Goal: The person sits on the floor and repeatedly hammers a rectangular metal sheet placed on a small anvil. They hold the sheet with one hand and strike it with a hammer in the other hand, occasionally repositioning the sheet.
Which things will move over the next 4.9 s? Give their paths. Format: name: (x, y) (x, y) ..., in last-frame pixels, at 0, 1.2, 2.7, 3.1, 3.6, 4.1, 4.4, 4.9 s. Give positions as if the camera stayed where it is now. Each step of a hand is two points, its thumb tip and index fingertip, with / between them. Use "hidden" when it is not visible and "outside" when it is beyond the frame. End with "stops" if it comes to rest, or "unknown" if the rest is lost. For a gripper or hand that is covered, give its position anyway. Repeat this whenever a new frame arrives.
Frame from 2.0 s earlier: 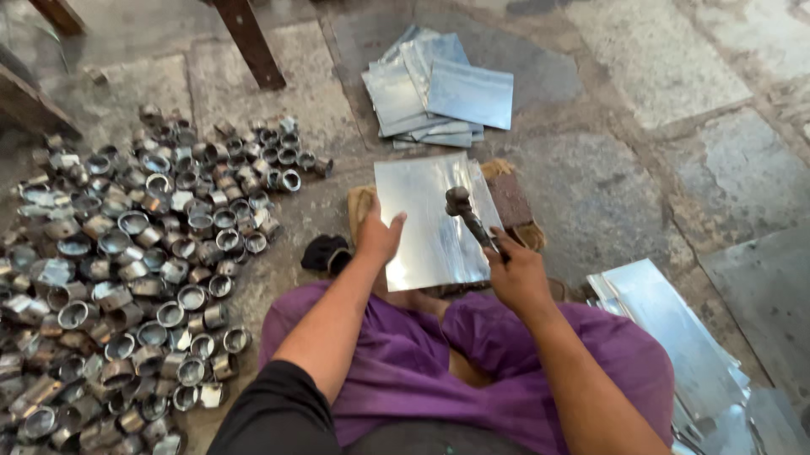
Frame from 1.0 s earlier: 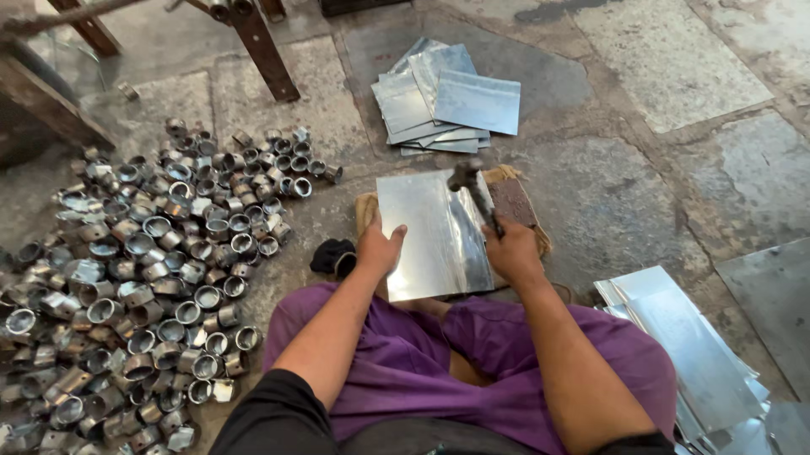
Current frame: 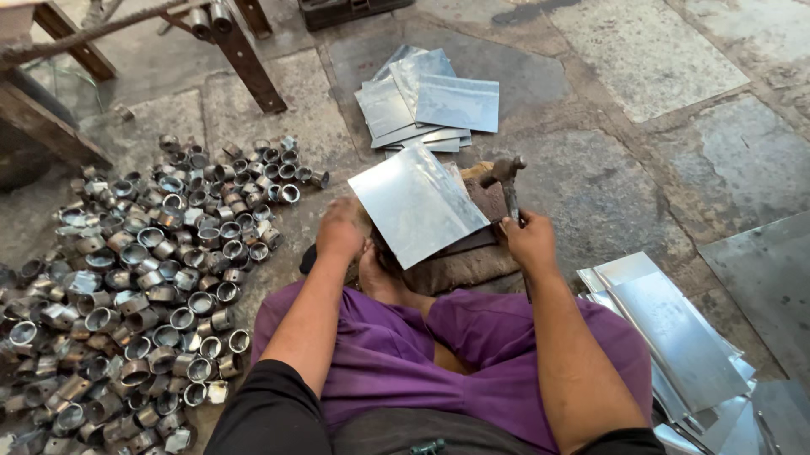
ball-peen hammer: (510, 198) (543, 179) (502, 199) (466, 210) (470, 208) (471, 224) (521, 202) (570, 183)
rectangular metal sheet: (419, 205) (393, 189) (408, 207) (409, 216) (411, 224) (413, 229) stops
left hand: (358, 219)/(353, 196) (374, 195)/(354, 197) (387, 215)/(366, 218) (387, 223)/(366, 223) (389, 229)/(364, 222) (391, 236)/(364, 227) (390, 235)/(362, 222) (392, 237)/(359, 219)
right hand: (504, 216)/(504, 219) (529, 212)/(537, 191) (500, 233)/(512, 210) (471, 228)/(475, 210) (474, 227)/(478, 211) (479, 244)/(488, 225) (511, 233)/(514, 221) (536, 211)/(547, 187)

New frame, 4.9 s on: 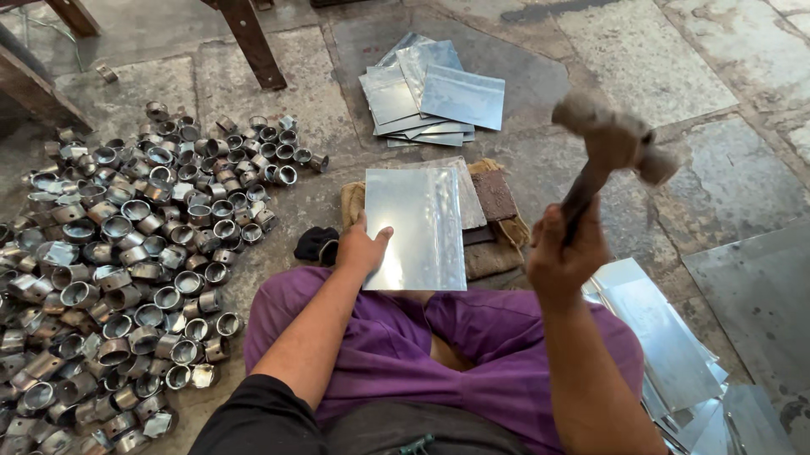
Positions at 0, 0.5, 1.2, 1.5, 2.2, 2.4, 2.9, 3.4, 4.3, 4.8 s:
ball-peen hammer: (585, 187) (563, 172) (473, 182) (484, 175) (454, 203) (485, 179) (477, 189) (466, 205) (456, 233) (474, 235)
rectangular metal sheet: (414, 229) (412, 232) (406, 232) (406, 237) (409, 222) (410, 219) (411, 214) (415, 214) (416, 203) (409, 203)
left hand: (391, 230)/(357, 210) (389, 232)/(357, 212) (382, 234)/(353, 218) (382, 236)/(355, 218) (383, 221)/(356, 207) (382, 218)/(367, 206) (382, 211)/(370, 202) (383, 211)/(374, 202) (383, 201)/(376, 198) (376, 203)/(367, 203)
right hand: (548, 213)/(560, 189) (534, 202)/(550, 179) (479, 204)/(488, 180) (485, 198)/(494, 177) (466, 217)/(472, 198) (487, 210)/(499, 187) (477, 221)/(486, 199) (472, 225)/(481, 200) (470, 256)/(478, 230) (478, 256)/(489, 239)

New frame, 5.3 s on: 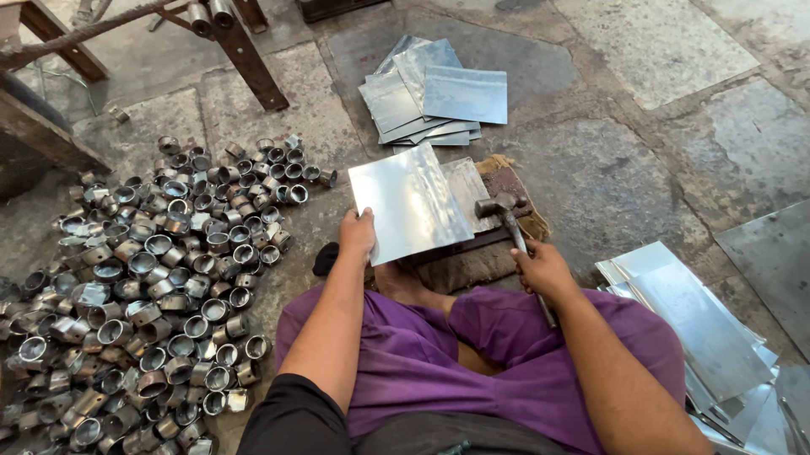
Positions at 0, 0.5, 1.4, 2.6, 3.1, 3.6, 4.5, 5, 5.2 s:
ball-peen hammer: (516, 238) (499, 235) (502, 236) (505, 243) stops
rectangular metal sheet: (409, 205) (394, 158) (421, 145) (419, 88) stops
rectangular metal sheet: (700, 329) (700, 329) (700, 329) (700, 329) (700, 329) (715, 327) (668, 182) (425, 201) (405, 203)
left hand: (368, 211)/(369, 214) (363, 186)/(378, 186) (388, 167)/(397, 167) (378, 217)/(370, 218) (375, 219)/(368, 218) (383, 218)/(375, 218) (436, 202)/(463, 216) (392, 218)/(405, 213) (377, 220)/(383, 220)
right hand: (513, 252)/(512, 249) (497, 256)/(508, 232) (492, 258)/(511, 228) (746, 286)/(761, 279) (749, 397)/(754, 403) (746, 382)/(744, 389) (754, 260)/(755, 258) (499, 244)/(501, 220) (507, 252)/(524, 225)

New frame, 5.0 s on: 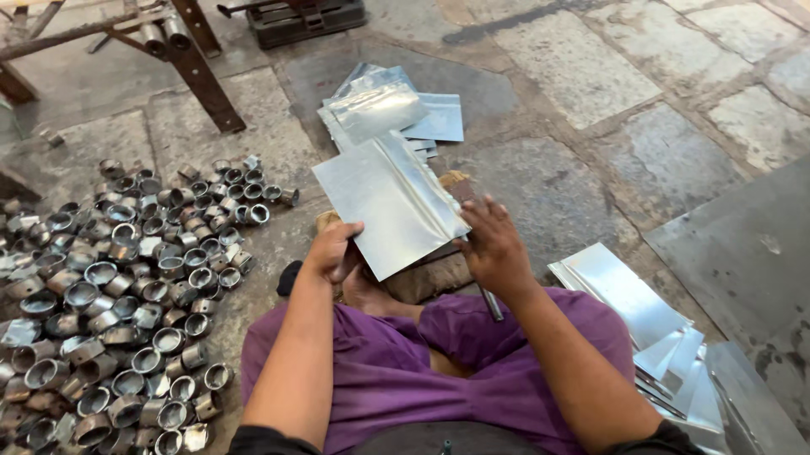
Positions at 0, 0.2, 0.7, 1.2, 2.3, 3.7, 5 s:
ball-peen hammer: (486, 293) (463, 244) (457, 244) (459, 245) (474, 207) (650, 241) (677, 247)
rectangular metal sheet: (390, 205) (365, 212) (358, 207) (361, 205) (367, 187) stops
left hand: (358, 221)/(369, 218) (339, 228)/(344, 229) (337, 209)/(326, 219) (333, 206)/(332, 215) (357, 196)/(333, 198) (358, 195)/(337, 196) (356, 203)/(329, 194)
right hand: (463, 239)/(465, 216) (466, 252)/(479, 228) (453, 260)/(450, 264) (456, 260)/(455, 265) (466, 255)/(478, 242) (498, 232)/(499, 239) (542, 255)/(543, 268)

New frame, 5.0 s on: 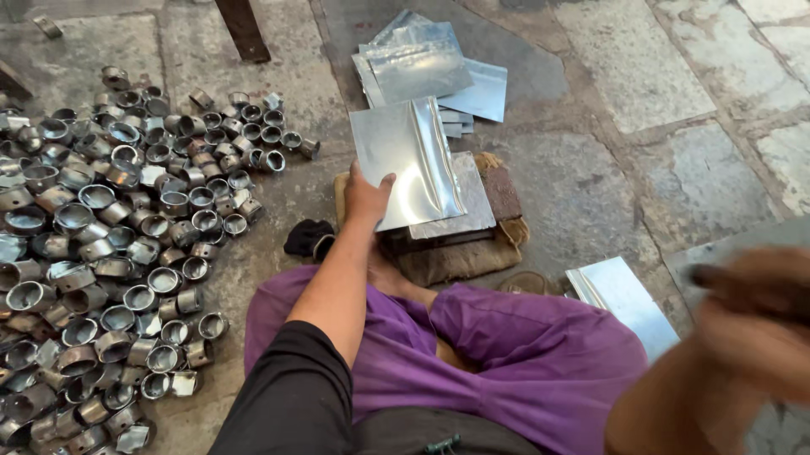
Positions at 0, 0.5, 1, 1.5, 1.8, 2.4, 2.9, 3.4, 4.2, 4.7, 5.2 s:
ball-peen hammer: (724, 283) (677, 174) (479, 230) (754, 377) (531, 193) (475, 223) (555, 230) (796, 303) (715, 361) (621, 269) (540, 190)
rectangular metal sheet: (408, 163) (410, 168) (409, 158) (411, 161) (410, 165) (412, 166) (415, 165) (415, 164) (412, 166) (418, 175) (417, 183)
right hand: (576, 264)/(572, 276) (552, 292)/(556, 300) (496, 277)/(505, 280) (505, 278)/(509, 275) (535, 269)/(539, 270) (495, 268)/(500, 278) (491, 278)/(499, 284) (531, 266)/(538, 266) (493, 266)/(499, 262) (492, 254)/(500, 246) (531, 267)/(532, 264)

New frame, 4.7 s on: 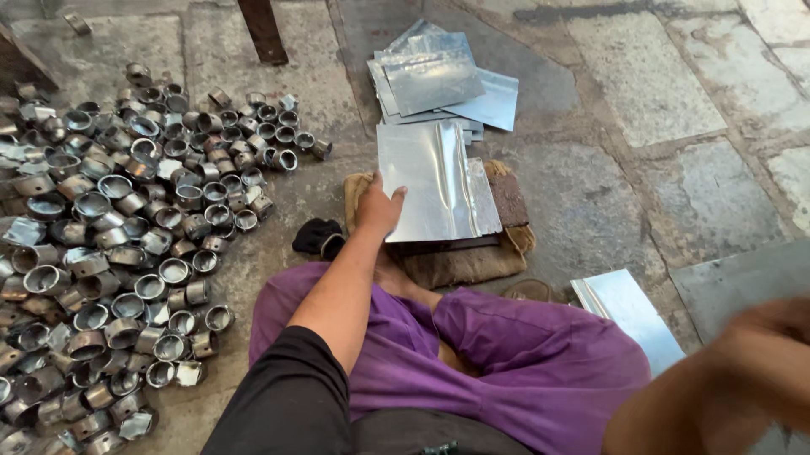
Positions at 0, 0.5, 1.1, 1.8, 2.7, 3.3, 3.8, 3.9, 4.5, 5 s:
ball-peen hammer: (628, 282) (549, 200) (527, 223) (491, 235) (733, 237) (554, 208) (482, 243) (522, 228) (479, 239) hidden
rectangular metal sheet: (428, 181) (427, 189) (429, 192) (430, 202) (430, 210) (428, 218) stops
left hand: (405, 188)/(375, 168) (403, 193)/(377, 175) (404, 195)/(380, 174) (408, 191)/(392, 177) (407, 204)/(393, 190) (409, 207)/(391, 189) stops
right hand: (498, 262)/(506, 254) (537, 276)/(538, 273) (520, 283)/(529, 273) (501, 292)/(508, 278) (561, 272)/(569, 266) (544, 280)/(548, 274) (503, 294)/(512, 287) (518, 288)/(529, 283) (501, 293)/(508, 284) (507, 272)/(514, 264)

